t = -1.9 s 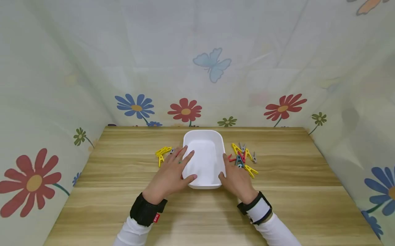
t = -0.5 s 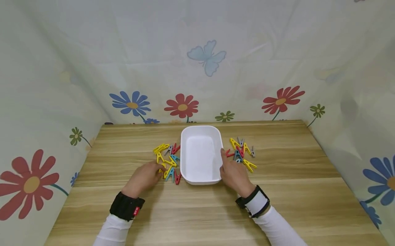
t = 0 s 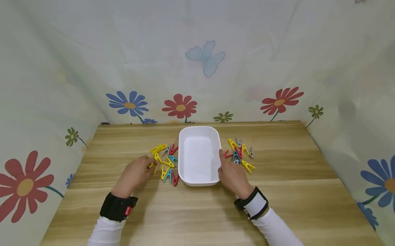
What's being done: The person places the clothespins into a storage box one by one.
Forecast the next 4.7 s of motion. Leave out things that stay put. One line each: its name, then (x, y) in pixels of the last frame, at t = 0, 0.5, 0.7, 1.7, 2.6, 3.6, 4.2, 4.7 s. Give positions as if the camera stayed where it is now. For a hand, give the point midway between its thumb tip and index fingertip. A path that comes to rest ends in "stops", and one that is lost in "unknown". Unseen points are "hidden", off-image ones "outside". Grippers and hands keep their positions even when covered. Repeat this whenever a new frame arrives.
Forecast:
yellow clothespin: (151, 165) (170, 152) (183, 150) (210, 166) stops
yellow clothespin: (156, 149) hidden hidden hidden hidden (157, 152) (154, 144) (167, 127)
left hand: (161, 167) (177, 156) (188, 156) (210, 154) (173, 142) (163, 152) (161, 144) (173, 129)

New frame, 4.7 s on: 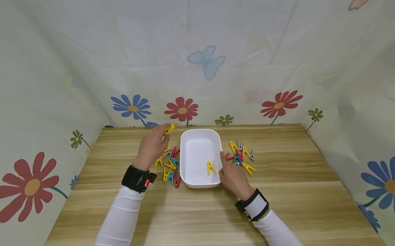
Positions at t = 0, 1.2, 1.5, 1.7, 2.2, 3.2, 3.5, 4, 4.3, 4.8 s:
yellow clothespin: (169, 129) (206, 152) (207, 153) (201, 165) stops
yellow clothespin: (159, 162) (159, 162) (159, 162) (159, 162) hidden hidden (159, 156) (157, 153) (155, 143) (168, 133)
left hand: (175, 131) (210, 153) (210, 154) (211, 153) (196, 144) (167, 150) (166, 153) (163, 151) (161, 142) (174, 132)

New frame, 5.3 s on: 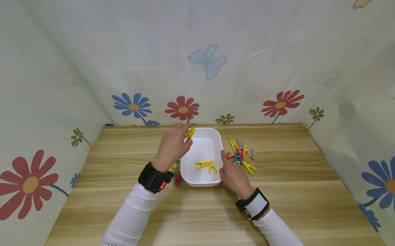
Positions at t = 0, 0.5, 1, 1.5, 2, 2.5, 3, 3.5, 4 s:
yellow clothespin: (190, 133) (200, 142) (201, 151) (197, 158) stops
left hand: (195, 133) (204, 142) (206, 144) (203, 137) (185, 131) (175, 137) (172, 148) (170, 150) (169, 150)

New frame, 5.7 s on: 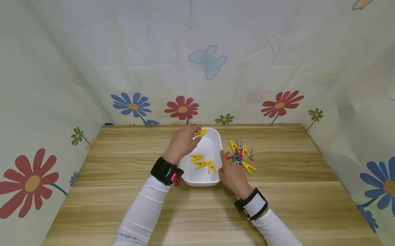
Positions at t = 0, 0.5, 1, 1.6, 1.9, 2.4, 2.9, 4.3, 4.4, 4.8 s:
yellow clothespin: (201, 133) (200, 138) (200, 145) stops
gray clothespin: (170, 151) (170, 151) (170, 151) (170, 151) (170, 151) (169, 150) (169, 150) (167, 146) (166, 143) (170, 132)
left hand: (204, 135) (204, 139) (205, 135) (187, 126) (179, 129) (176, 142) (176, 149) (171, 146) (171, 143) (176, 131)

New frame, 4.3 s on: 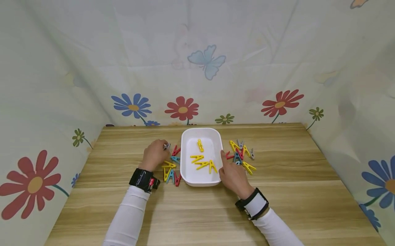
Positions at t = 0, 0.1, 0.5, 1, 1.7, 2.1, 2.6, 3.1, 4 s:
gray clothespin: (167, 146) (167, 143) (171, 133) (188, 130) (203, 141) (213, 157) stops
left hand: (172, 147) (172, 144) (177, 132) (193, 131) (207, 141) (209, 140) (196, 135) (181, 136) (184, 152)

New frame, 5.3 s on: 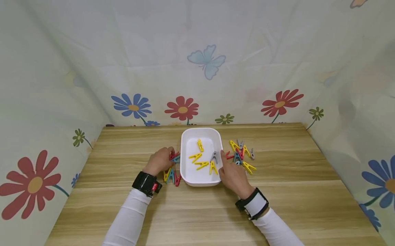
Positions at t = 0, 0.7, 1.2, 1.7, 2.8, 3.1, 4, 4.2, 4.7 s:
red clothespin: (174, 155) (169, 146) (174, 140) (186, 136) (203, 155) (205, 159) stops
left hand: (179, 158) (174, 149) (178, 141) (189, 139) (207, 141) (205, 139) (177, 151) (177, 158) (174, 172)

